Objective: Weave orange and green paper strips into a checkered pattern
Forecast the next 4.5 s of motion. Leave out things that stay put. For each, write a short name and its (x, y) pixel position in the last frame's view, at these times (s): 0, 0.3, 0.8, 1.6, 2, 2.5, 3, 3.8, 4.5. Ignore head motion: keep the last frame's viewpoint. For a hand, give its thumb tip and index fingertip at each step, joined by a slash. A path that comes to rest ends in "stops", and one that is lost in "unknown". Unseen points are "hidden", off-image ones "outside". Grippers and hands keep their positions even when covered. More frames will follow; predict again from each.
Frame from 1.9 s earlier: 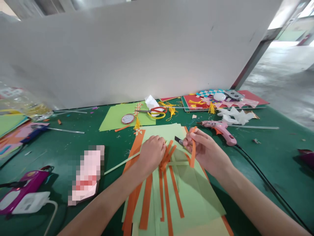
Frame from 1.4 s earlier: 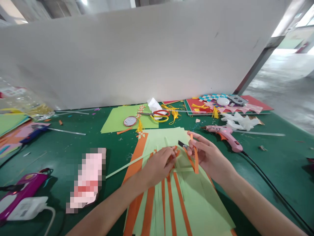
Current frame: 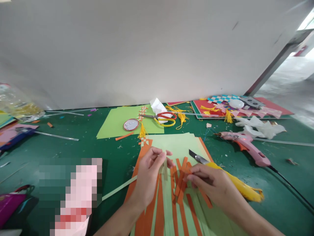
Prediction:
orange paper strip: (190, 176) (191, 176) (191, 175) (192, 169) (193, 173) (191, 174) (191, 178) (204, 183) (195, 171)
light green paper strip: (165, 167) (163, 168) (173, 158) (184, 171) (187, 166) (187, 166) (188, 170) (187, 181) (173, 177)
left hand: (165, 153)/(164, 160) (163, 151)/(163, 159) (173, 163)/(171, 167) (181, 175)/(185, 175) (181, 175)/(185, 176) (181, 174)/(184, 174) (182, 176)/(184, 175) (189, 181)/(193, 185) (187, 174)/(187, 178)
right hand: (187, 175)/(188, 182) (188, 175)/(190, 187) (189, 173)/(191, 187) (197, 172)/(201, 184) (195, 175)/(209, 194) (191, 176)/(206, 201) (190, 178)/(201, 202) (205, 163)/(202, 194) (197, 186)/(203, 200)

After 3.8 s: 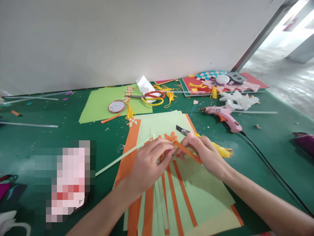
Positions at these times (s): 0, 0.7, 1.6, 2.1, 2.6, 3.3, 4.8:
orange paper strip: (184, 149) (178, 141) (188, 132) (182, 145) (166, 151) (178, 139) (171, 143)
light green paper strip: (171, 151) (159, 149) (171, 139) (170, 141) (168, 132) (173, 145) (173, 140)
left hand: (173, 150)/(175, 152) (170, 144)/(171, 147) (169, 142)/(169, 146) (170, 142)/(170, 147) (162, 138)/(163, 141) (171, 146)/(173, 150) (175, 146)/(173, 144)
right hand: (186, 133)/(183, 158) (178, 152)/(183, 162) (194, 127)/(172, 131) (178, 142)/(187, 149) (178, 141)/(180, 144) (177, 143)/(181, 154) (176, 146)/(178, 155)

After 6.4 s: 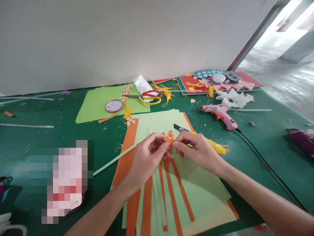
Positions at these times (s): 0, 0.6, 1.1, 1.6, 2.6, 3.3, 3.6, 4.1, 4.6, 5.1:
orange paper strip: (169, 140) (170, 142) (171, 144) (173, 146) (173, 147) (172, 146) (172, 148) (172, 146) (172, 146) (174, 144)
light green paper strip: (168, 138) (164, 148) (162, 151) (161, 154) (157, 169) (159, 173) (170, 168) (170, 167) (169, 168) (165, 162)
left hand: (170, 143)/(168, 144) (171, 145)/(170, 146) (175, 147)/(174, 146) (173, 144)/(172, 146) (172, 145)/(173, 151) (174, 149)/(175, 148) (170, 143)/(174, 150) (174, 147)/(174, 147) (173, 147)/(171, 155) (167, 141)/(165, 151)
right hand: (173, 143)/(178, 153) (173, 144)/(177, 154) (175, 146)/(181, 156) (174, 147)/(180, 158) (175, 147)/(181, 159) (174, 146)/(179, 160) (175, 145)/(182, 158) (174, 146)/(180, 158) (174, 145)/(180, 157) (178, 142)/(184, 151)

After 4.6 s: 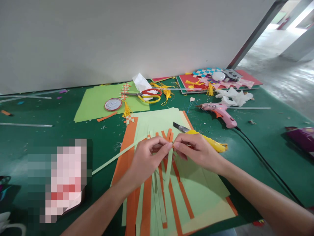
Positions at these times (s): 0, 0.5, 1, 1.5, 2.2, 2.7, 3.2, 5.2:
orange paper strip: (172, 144) (173, 142) (169, 124) (166, 125) (168, 128) (177, 140) (182, 143) hidden
light green paper strip: (169, 167) (164, 160) (155, 150) (154, 151) (156, 152) (160, 158) (160, 152) hidden
light green paper strip: hidden (180, 154) (180, 154) (180, 152) (175, 165) (199, 126) (222, 116) (214, 140)
left hand: (172, 145)/(171, 154) (166, 139)/(164, 150) (152, 128)/(152, 137) (150, 127)/(150, 137) (155, 129)/(155, 139) (163, 137)/(162, 146) (164, 143)/(165, 147) unknown
right hand: (174, 143)/(179, 155) (178, 140)/(184, 149) (181, 130)/(179, 134) (179, 153)/(178, 151) (180, 164)/(183, 166) (200, 131)/(202, 131) (223, 110)/(224, 94) (216, 140)/(215, 118)

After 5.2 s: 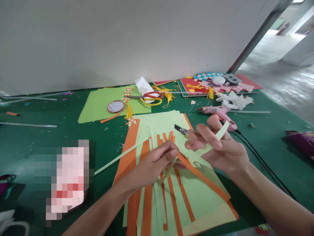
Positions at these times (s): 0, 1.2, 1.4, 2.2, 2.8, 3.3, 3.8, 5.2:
orange paper strip: hidden (175, 147) (183, 147) (174, 143) (174, 142) (173, 144) (171, 141) (178, 140)
light green paper strip: hidden (162, 172) (164, 164) (166, 164) (167, 163) (166, 164) (165, 160) (166, 162)
light green paper strip: (214, 142) (173, 171) (174, 156) (172, 156) (173, 155) (179, 149) (172, 154) (173, 153)
folded orange paper strip: hidden hidden hidden hidden hidden (141, 144) (121, 149) (121, 149)
right hand: (216, 142)/(215, 121) (184, 156)/(171, 155) (181, 140)/(175, 131) (177, 143)/(174, 134) (177, 142)/(172, 137) (179, 140)/(172, 132) (176, 142)/(168, 137) (170, 149)/(182, 162)

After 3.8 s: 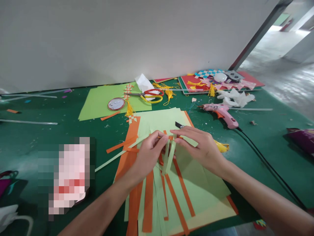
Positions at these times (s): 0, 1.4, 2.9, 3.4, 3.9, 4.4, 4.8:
orange paper strip: (171, 138) (179, 136) (181, 137) stops
light green paper strip: (166, 157) (166, 158) (166, 159) (167, 160) (169, 163) (168, 161) (168, 157)
light green paper strip: (172, 151) (174, 150) (173, 150) (172, 155) (173, 158) (171, 158) (172, 152)
left hand: (169, 135)/(169, 143) (166, 137)/(165, 147) (169, 141)/(174, 143) (170, 142)/(173, 146) (173, 145)/(176, 146) stops
right hand: (176, 139)/(169, 133) (170, 146)/(183, 159) (170, 147)/(180, 161) (171, 145)/(182, 161) (172, 146)/(184, 160) (171, 147)/(179, 160) (172, 148)/(173, 153)

